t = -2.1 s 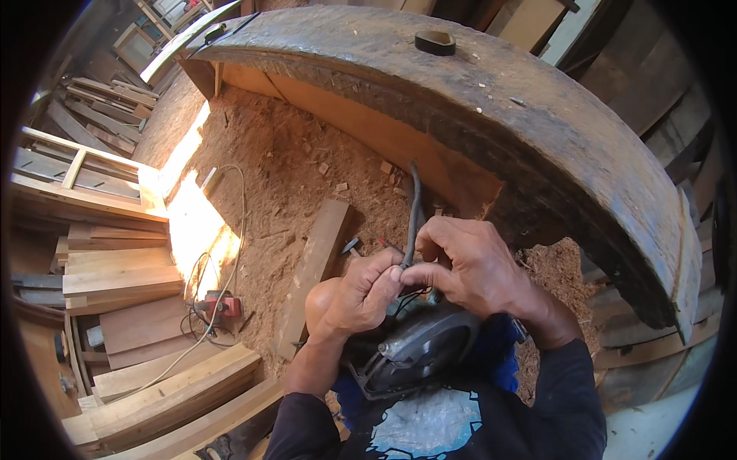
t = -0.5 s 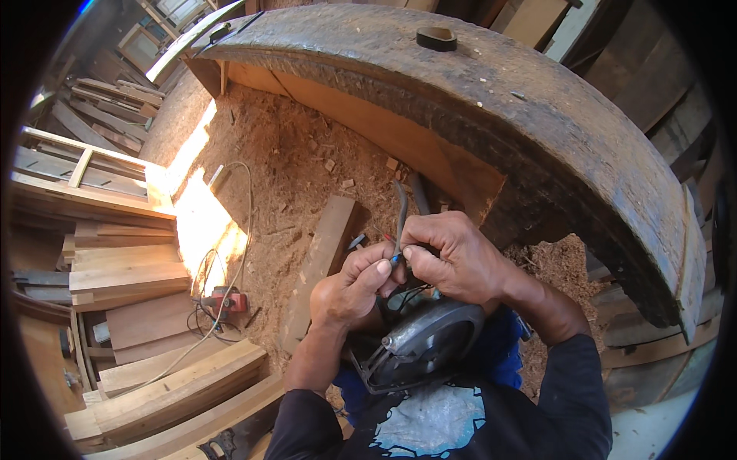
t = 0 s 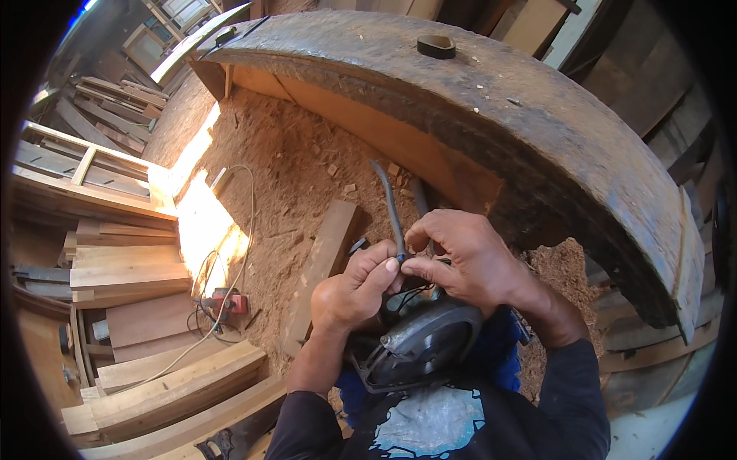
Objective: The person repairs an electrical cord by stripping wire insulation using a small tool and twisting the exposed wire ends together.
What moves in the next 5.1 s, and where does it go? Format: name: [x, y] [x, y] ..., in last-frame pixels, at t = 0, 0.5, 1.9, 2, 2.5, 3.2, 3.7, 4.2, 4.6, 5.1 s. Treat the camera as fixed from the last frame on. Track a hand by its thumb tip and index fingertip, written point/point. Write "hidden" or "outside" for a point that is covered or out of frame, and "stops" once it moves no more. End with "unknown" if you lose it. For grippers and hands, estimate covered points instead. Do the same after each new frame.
grey electrical cord: [395, 224] [409, 238] [415, 259] [411, 258] [411, 254] [414, 257] [411, 259] [418, 264] [430, 280] [430, 274]
left hand: [395, 260]/[406, 271] [411, 269]/[408, 276] [406, 266]/[409, 264] [407, 271]/[415, 275] [400, 263]/[414, 269] [408, 261]/[416, 262] [405, 259]/[411, 266] [410, 266]/[423, 271] [416, 282]/[422, 288] [420, 284]/[422, 284]
right hand: [415, 261]/[421, 244] [431, 261]/[437, 260] [419, 247]/[432, 241] [411, 243]/[424, 240] [412, 245]/[413, 239] [426, 267]/[418, 250] [416, 261]/[415, 252] [427, 272]/[424, 252] [436, 287]/[437, 279] [438, 274]/[435, 254]

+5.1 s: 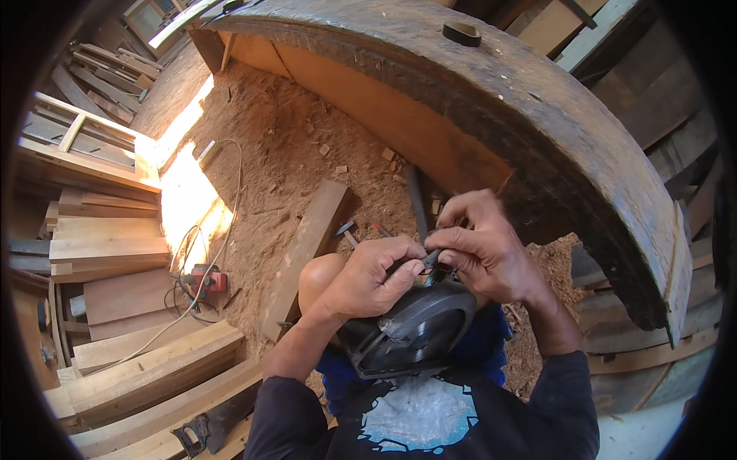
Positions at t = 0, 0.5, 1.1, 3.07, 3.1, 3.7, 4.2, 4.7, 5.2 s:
grey electrical cord: [432, 258] [440, 222] [469, 236] [422, 232] [422, 232] [414, 244] [409, 245] [400, 242] [402, 241]
left hand: [421, 267]/[421, 267] [422, 264]/[419, 259] [420, 253]/[416, 240] [410, 252]/[410, 244] [410, 253]/[410, 245] [411, 252]/[408, 249] [404, 252]/[405, 249] [392, 246]/[396, 248] [394, 248]/[400, 248]
right hand: [441, 258]/[440, 236] [437, 258]/[444, 240] [509, 228]/[507, 201] [431, 242]/[430, 216] [430, 244]/[428, 217] [420, 251]/[408, 238] [413, 253]/[400, 247] [410, 245]/[393, 240] [414, 242]/[396, 237]

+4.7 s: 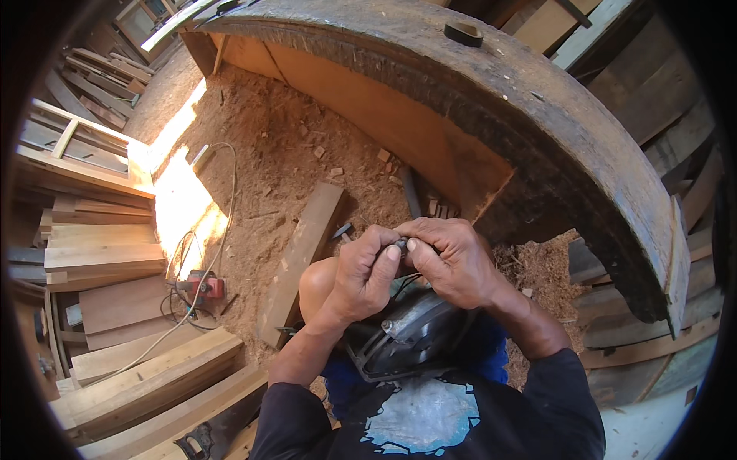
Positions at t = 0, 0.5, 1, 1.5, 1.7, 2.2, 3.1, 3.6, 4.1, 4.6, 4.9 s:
grey electrical cord: [403, 244] [405, 243] [411, 252] [407, 251] [409, 252] [411, 254] [418, 237] [415, 239] [424, 247] [412, 228] [420, 207]
left hand: [395, 248]/[400, 250] [398, 250]/[403, 250] [404, 263]/[406, 256] [399, 258]/[403, 255] [399, 257]/[403, 255] [407, 264]/[405, 264] [389, 244]/[399, 253] [402, 252]/[406, 238] [411, 256]/[414, 259] [399, 240]/[406, 241] [404, 246]/[409, 242]
right hand: [414, 247]/[397, 242] [419, 244]/[400, 239] [416, 261]/[409, 258] [416, 253]/[400, 255] [423, 251]/[409, 259] [415, 263]/[419, 262] [432, 234]/[423, 207] [425, 245]/[426, 236] [429, 241]/[424, 253] [417, 222]/[427, 201] [418, 244]/[415, 217]

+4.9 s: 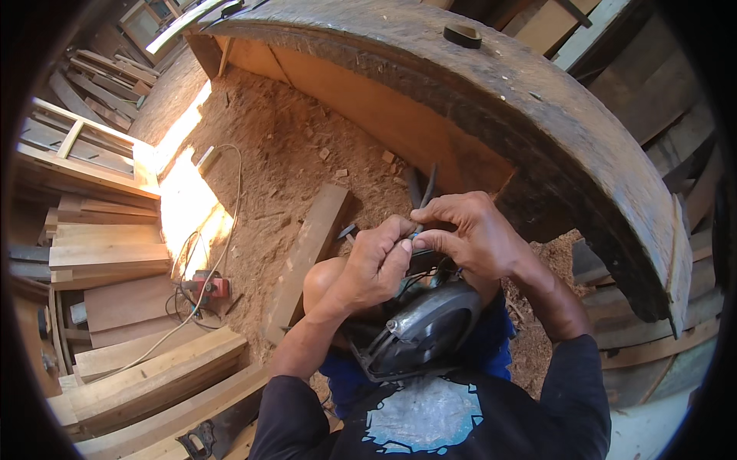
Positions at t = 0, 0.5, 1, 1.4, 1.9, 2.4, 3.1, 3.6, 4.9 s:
grey electrical cord: [424, 207] [411, 211] [407, 211] [409, 199] [416, 202] [415, 227] [415, 225] [411, 224] [397, 218]
left hand: [408, 245]/[413, 241] [410, 249]/[414, 245] [411, 252]/[422, 242] [403, 237]/[410, 239] [414, 237]/[415, 238] [409, 240]/[412, 234] [405, 238]/[413, 241] [400, 233]/[408, 240] [390, 231]/[387, 221]
right hand: [422, 243]/[419, 217] [432, 247]/[427, 241] [427, 244]/[427, 239] [425, 233]/[428, 226] [435, 241]/[435, 228] [427, 231]/[428, 223] [418, 222]/[419, 212] [420, 233]/[419, 214] [412, 218]/[419, 217]

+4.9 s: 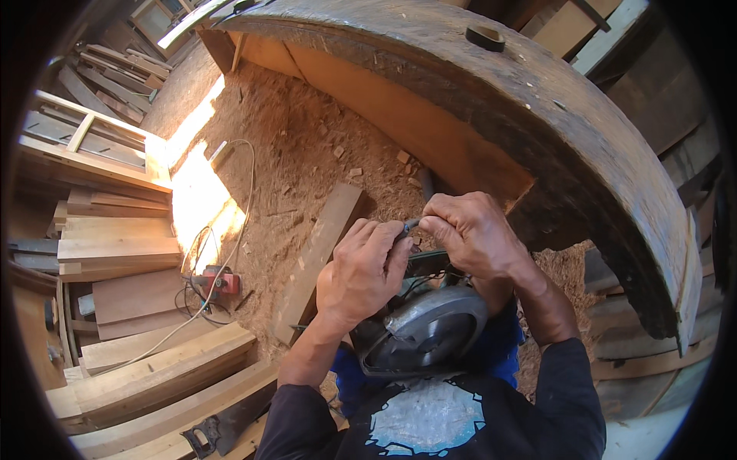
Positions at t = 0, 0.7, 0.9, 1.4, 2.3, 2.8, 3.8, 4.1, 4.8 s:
grey electrical cord: [411, 224] [395, 211] [395, 209] [405, 198] [414, 208] [416, 211] [407, 206] [400, 205] [427, 238]
left hand: [404, 238]/[401, 227] [385, 227]/[388, 231] [385, 224]/[390, 228] [389, 228]/[394, 229] [408, 234]/[410, 241] [410, 236]/[413, 240] [397, 211]/[407, 234] [390, 217]/[408, 228] [422, 250]/[422, 240]
right hand: [427, 225]/[433, 224] [399, 204]/[404, 207] [398, 203]/[401, 205] [403, 211]/[423, 202] [425, 231]/[433, 226] [425, 230]/[436, 227] [420, 223]/[420, 223] [416, 222]/[416, 220] [441, 244]/[439, 229]

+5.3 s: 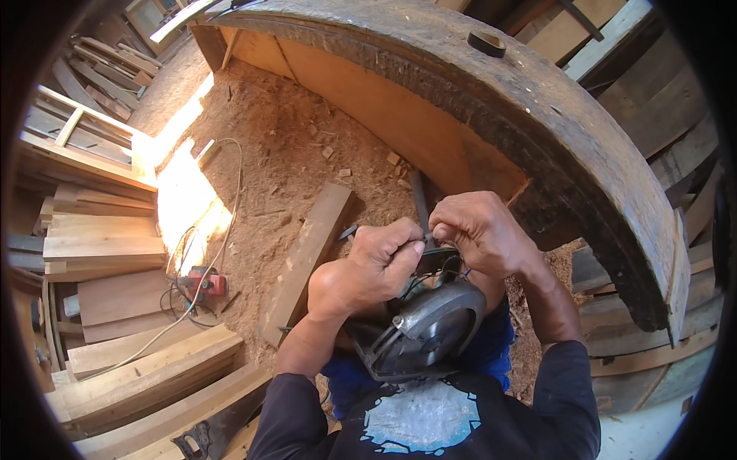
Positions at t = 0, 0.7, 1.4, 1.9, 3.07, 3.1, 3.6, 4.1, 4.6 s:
grey electrical cord: [430, 239] [434, 248] [439, 252] [433, 248] [427, 231] [428, 231] [445, 242] [445, 222] [450, 215]
left hand: [414, 244]/[415, 246] [424, 261]/[439, 250] [425, 262]/[426, 251] [424, 263]/[428, 260] [431, 273]/[430, 266] [431, 273]/[430, 266] [424, 267]/[421, 261] [428, 262]/[423, 257] [440, 250]/[436, 251]
right hand: [437, 235]/[445, 229] [452, 247]/[449, 239] [455, 254]/[448, 242] [432, 255]/[424, 247] [448, 265]/[447, 261] [448, 265]/[447, 260] [452, 254]/[440, 246] [444, 259]/[452, 248] [448, 258]/[459, 245]

